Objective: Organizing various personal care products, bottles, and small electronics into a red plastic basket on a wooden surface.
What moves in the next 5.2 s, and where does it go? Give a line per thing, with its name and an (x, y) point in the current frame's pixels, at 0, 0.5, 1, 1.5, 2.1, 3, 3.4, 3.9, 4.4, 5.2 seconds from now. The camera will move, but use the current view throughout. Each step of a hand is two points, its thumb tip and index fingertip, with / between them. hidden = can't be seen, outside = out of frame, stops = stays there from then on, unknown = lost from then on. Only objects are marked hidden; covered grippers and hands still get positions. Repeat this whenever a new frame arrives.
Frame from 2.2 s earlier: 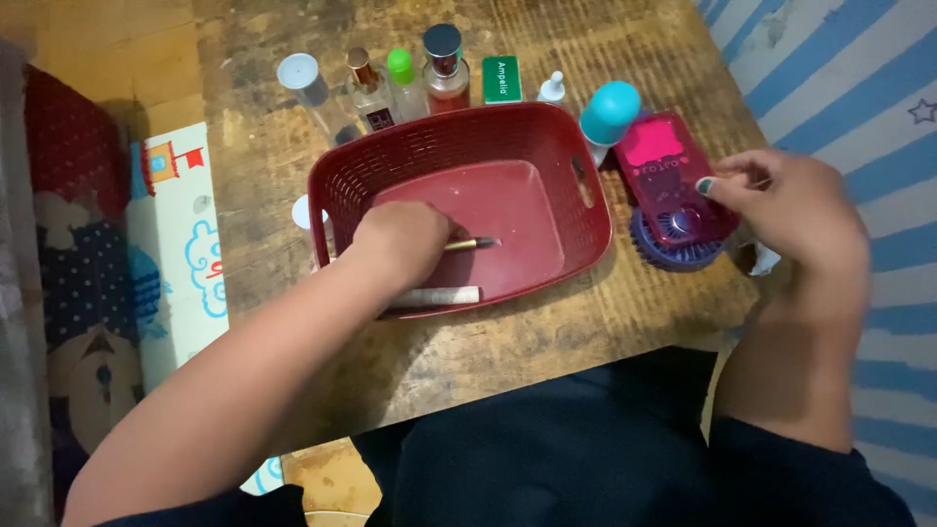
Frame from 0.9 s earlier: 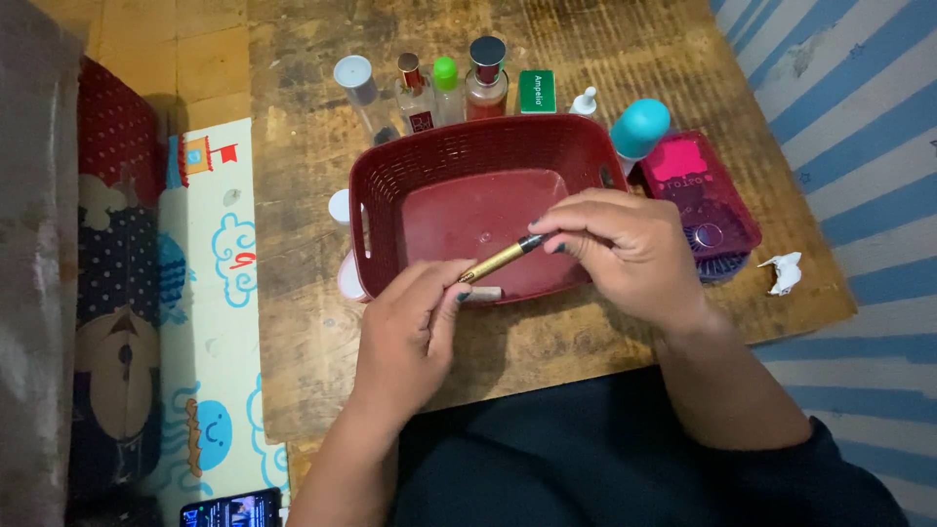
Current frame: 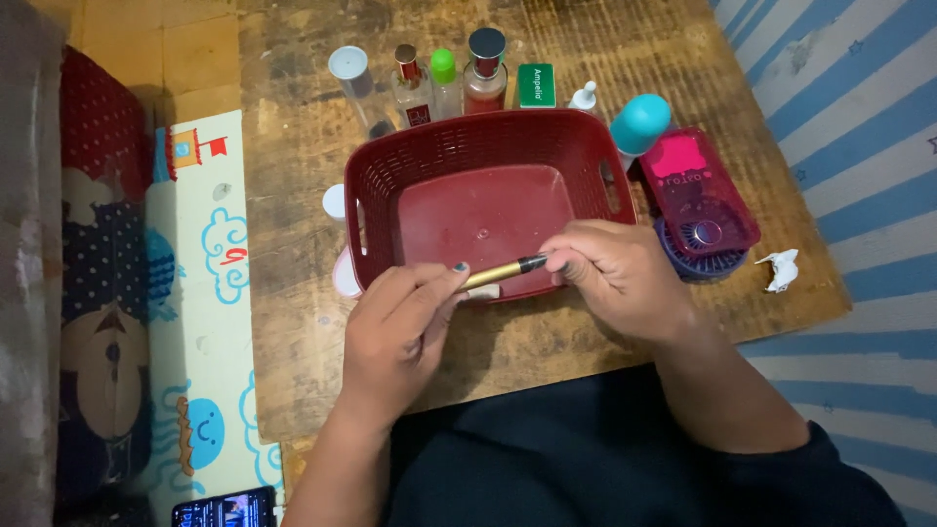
gold makeup brush: (489, 275) (447, 256) (339, 237) (358, 232) (331, 273) stops
pink phone case: (695, 193) (695, 193) (695, 193) (695, 193) (699, 186) (465, 232) (454, 269) (453, 252) (448, 235) (439, 250)
left hand: (467, 289)/(472, 274) (425, 273)/(429, 264) (329, 256)/(330, 241) (332, 247)/(343, 233) (369, 258)/(374, 238) (367, 241)/(373, 204) (360, 235)/(375, 208) (361, 238)/(380, 213) (365, 238)/(382, 214) (298, 260)/(314, 235)
right hand: (552, 250)/(543, 270) (542, 253)/(527, 193) (575, 231)/(579, 168) (679, 205)/(688, 153) (660, 234)/(716, 169) (492, 231)/(478, 198) (467, 248)/(470, 245) (471, 224)/(470, 222) (476, 198)/(469, 210) (691, 119)/(682, 89)

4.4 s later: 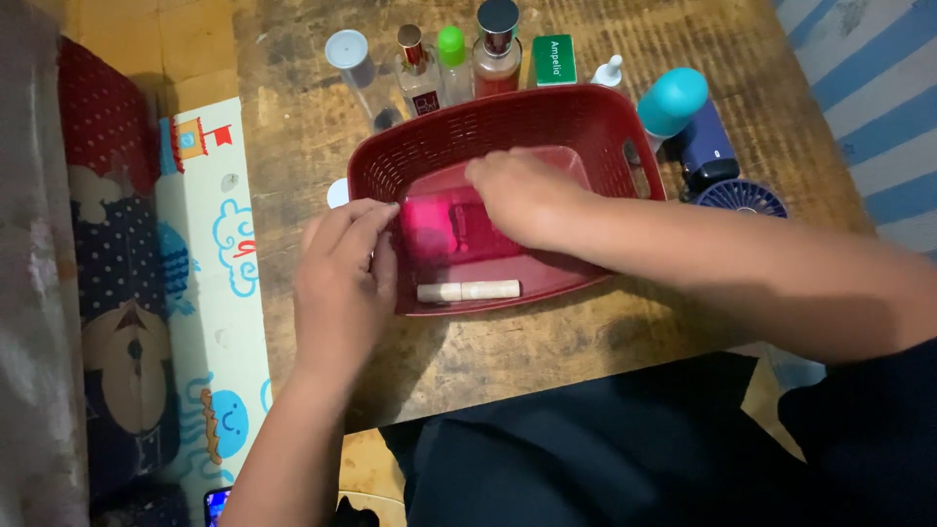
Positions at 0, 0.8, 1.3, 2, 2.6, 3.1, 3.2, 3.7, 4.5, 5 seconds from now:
pink phone case: (466, 227) (460, 251) stops
navy handheld fan: (720, 176) (720, 176) (727, 197) (530, 168) (490, 266) (509, 257) stops
pink heart-shaped container: (357, 271) (357, 271) (360, 283) (355, 282) (328, 317) (423, 205) (439, 201) (433, 206) (422, 215) (422, 215)
small white jar: (338, 193) (338, 193) (338, 193) (338, 193) (338, 193) (338, 193) (338, 193) (338, 193) (337, 202) (264, 171)
left hand: (379, 236)/(395, 209) (309, 262)/(324, 236) (387, 297)/(369, 262) (386, 292)/(360, 258) (344, 342)/(311, 281) (419, 228)/(429, 170) (422, 222)/(438, 179) (428, 203)/(427, 190) (348, 230)/(356, 177) (281, 198)/(266, 134)
right hand: (495, 184)/(486, 197) (745, 92)/(735, 56) (699, 177)/(722, 167) (538, 224)/(495, 152) (496, 286)/(462, 244) (495, 224)/(468, 175) (513, 212)/(486, 160) (528, 217)/(502, 179) (532, 211)/(506, 172) (533, 208)/(509, 169)

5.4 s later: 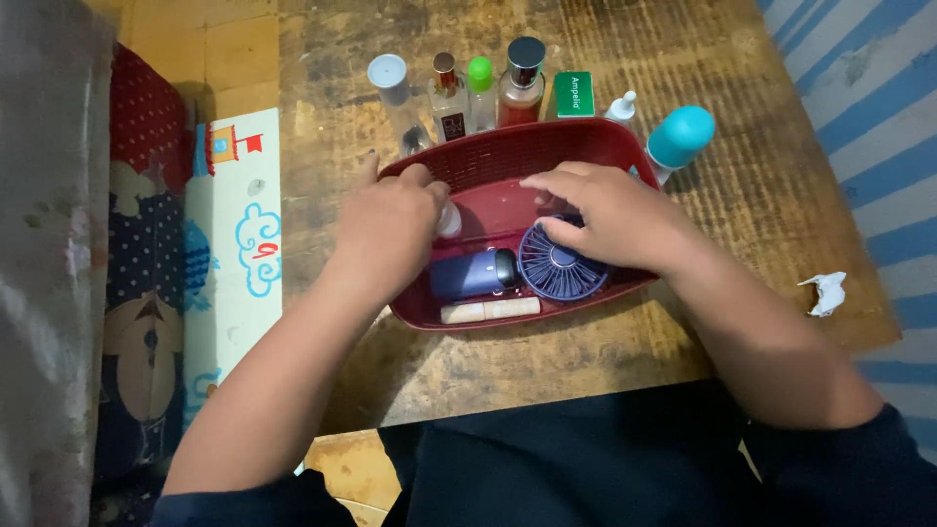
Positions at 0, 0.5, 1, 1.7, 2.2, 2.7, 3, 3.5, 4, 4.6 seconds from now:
gold makeup brush: (362, 271) (362, 271) (363, 245) (473, 238) (478, 246) (480, 248) (465, 247) stops
small white jar: (364, 189) (422, 209) stops
teal-capped roll-on deodorant: (676, 141) (676, 141) (680, 138) (543, 142) (468, 192) stops
small white dropper bottle: (621, 108) (621, 108) (621, 108) (621, 108) (621, 108) (624, 107) (626, 107) (661, 60) (534, 143) (507, 196)
tall clear bottle with silver cap: (398, 101) (398, 101) (398, 101) (398, 101) (398, 101) (398, 101) (398, 101) (401, 98) (339, 65) (373, 84)
left hand: (424, 225)/(437, 197) (350, 234)/(343, 203) (352, 264)/(365, 296) (415, 259)/(441, 221) (436, 256)/(443, 265) (470, 247)/(467, 228) (379, 147)/(376, 148) (396, 98)/(403, 40) (305, 60)/outside (340, 66)/outside
right hand: (546, 221)/(529, 188) (545, 219)/(525, 185) (680, 150)/(687, 73) (532, 182)/(517, 105) (465, 212)/(452, 153) (525, 116)/(517, 54) (644, 102)/(625, 81) (698, 39)/(675, 41) (559, 117)/(537, 121) (525, 170)/(497, 145)

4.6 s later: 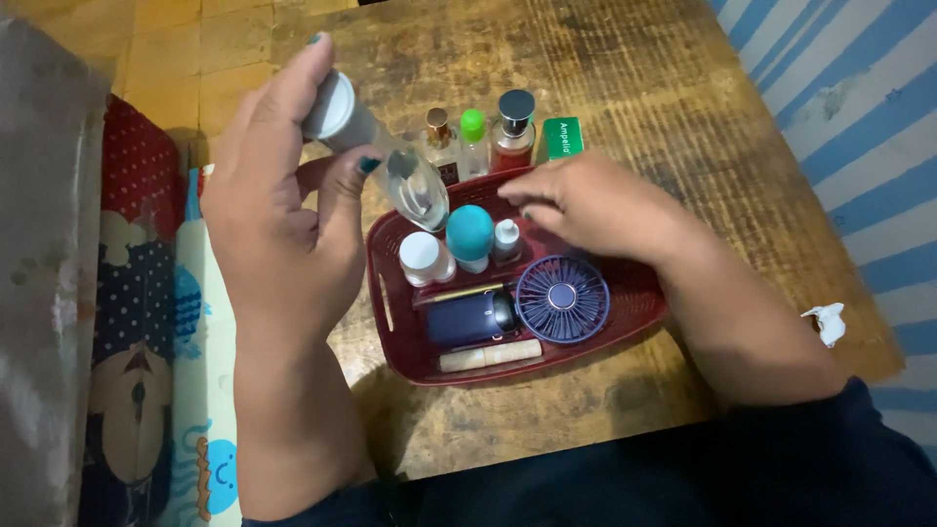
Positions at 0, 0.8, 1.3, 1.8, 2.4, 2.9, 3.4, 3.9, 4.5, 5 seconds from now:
tall clear bottle with silver cap: (381, 152) (544, 205) (551, 209) (568, 199) (562, 216) stops
green carton box: (561, 139) (564, 141) (563, 137) (579, 117) (611, 196) (582, 210) (590, 215) stops
red perfume bottle with chrome cap: (512, 133) (512, 133) (512, 133) (512, 133) (512, 133) (512, 133) (514, 127) (614, 60) (657, 211) (645, 221)
angular perfume bottle with copper cap: (442, 149) (442, 149) (442, 149) (442, 149) (442, 149) (442, 149) (439, 157) (403, 145) (438, 262) (435, 266)
left hand: (350, 141)/(324, 56) (526, 209)/(549, 156) (526, 206)/(558, 150) (512, 220)/(557, 161) (445, 173)/(462, 114) (447, 176)/(463, 111) (428, 177)/(444, 116) (372, 161)/(349, 87) (420, 283)/(442, 217) (419, 285)/(428, 225)
right hand: (528, 218)/(498, 194) (544, 176)/(547, 114) (544, 169)/(554, 128) (588, 118)/(588, 103) (616, 192)/(597, 160) (570, 220)/(581, 186) (512, 155)/(484, 105) (648, 21)/outside (675, 201)/(673, 178) (661, 224)/(656, 189)

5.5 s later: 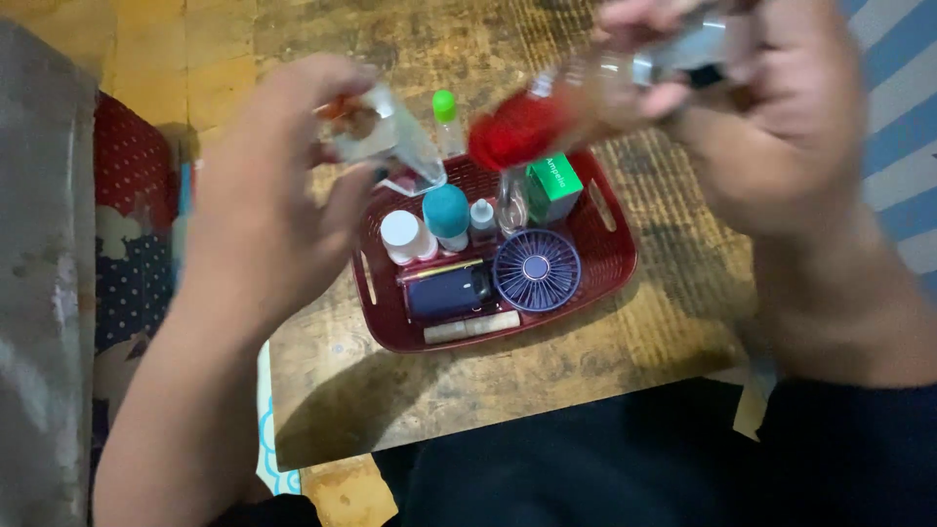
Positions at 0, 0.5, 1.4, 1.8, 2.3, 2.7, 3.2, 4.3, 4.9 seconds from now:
red perfume bottle with chrome cap: (593, 95) (474, 120) (469, 155) (463, 161) (474, 168) stops
angular perfume bottle with copper cap: (385, 139) (400, 143) (366, 151) (380, 154) (429, 132) (652, 155) (596, 195) (581, 199) (581, 199)
small clear bottle with green cap: (448, 122) (448, 122) (448, 122) (448, 122) hidden hidden hidden hidden (440, 103)
left hand: (378, 168)/(368, 89) (374, 160)/(398, 91) (347, 170)/(357, 99) (360, 176)/(369, 102) (422, 155)/(420, 58) (559, 276)/(563, 234) (518, 311)/(583, 256) (501, 252)/(580, 246) (429, 112)/(457, 95)
right hand: (647, 81)/(654, 38) (491, 111)/(466, 73) (479, 161)/(458, 131) (475, 182)/(451, 156) (413, 220)/(390, 80) (611, 182)/(652, 82) (586, 218)/(573, 158) (632, 178)/(609, 94) (619, 116)/(606, 79)

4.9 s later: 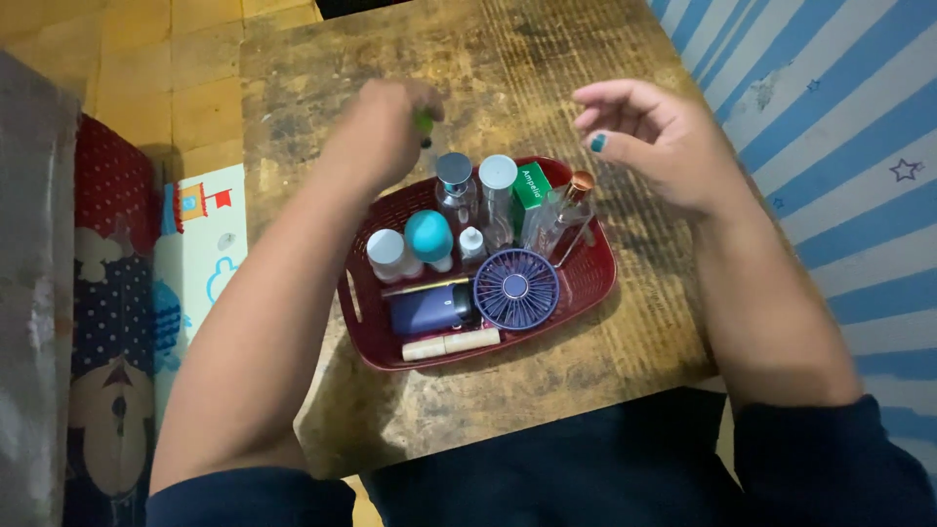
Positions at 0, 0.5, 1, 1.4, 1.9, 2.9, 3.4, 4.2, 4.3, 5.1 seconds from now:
tall clear bottle with silver cap: (498, 198) (498, 198) (498, 198) (498, 198) (498, 198) (565, 122) (720, 117) (679, 122) (679, 122) hidden
red perfume bottle with chrome cap: (457, 190) (457, 190) (457, 190) (457, 190) (457, 190) (441, 146) (645, 115) (634, 140) (634, 140) hidden
angular perfume bottle with copper cap: (561, 220) (561, 220) (561, 220) (561, 220) (561, 220) (561, 220) (561, 220) (561, 220) (564, 208) (663, 189)
small clear bottle with green cap: (423, 126) (597, 88) (606, 248) (573, 271) (581, 270) (581, 270) (581, 270) (581, 270) (580, 267) (683, 187)
left hand: (413, 134)/(439, 118) (609, 118)/(607, 40) (482, 332)/(530, 282) (448, 333)/(472, 293) (425, 235)/(420, 219) (447, 121)/(412, 120) (653, 85)/(656, 67) (603, 181)/(627, 136) (570, 219)/(602, 186) (651, 120)/(722, 126)
right hand: (593, 139)/(579, 104) (569, 151)/(617, 132) (575, 272)/(597, 215) (567, 270)/(564, 208) (616, 217)/(621, 151) (603, 86)/(611, 72) (716, 89)/(731, 39) (608, 248)/(594, 218) (591, 266)/(578, 237) (699, 173)/(705, 132)

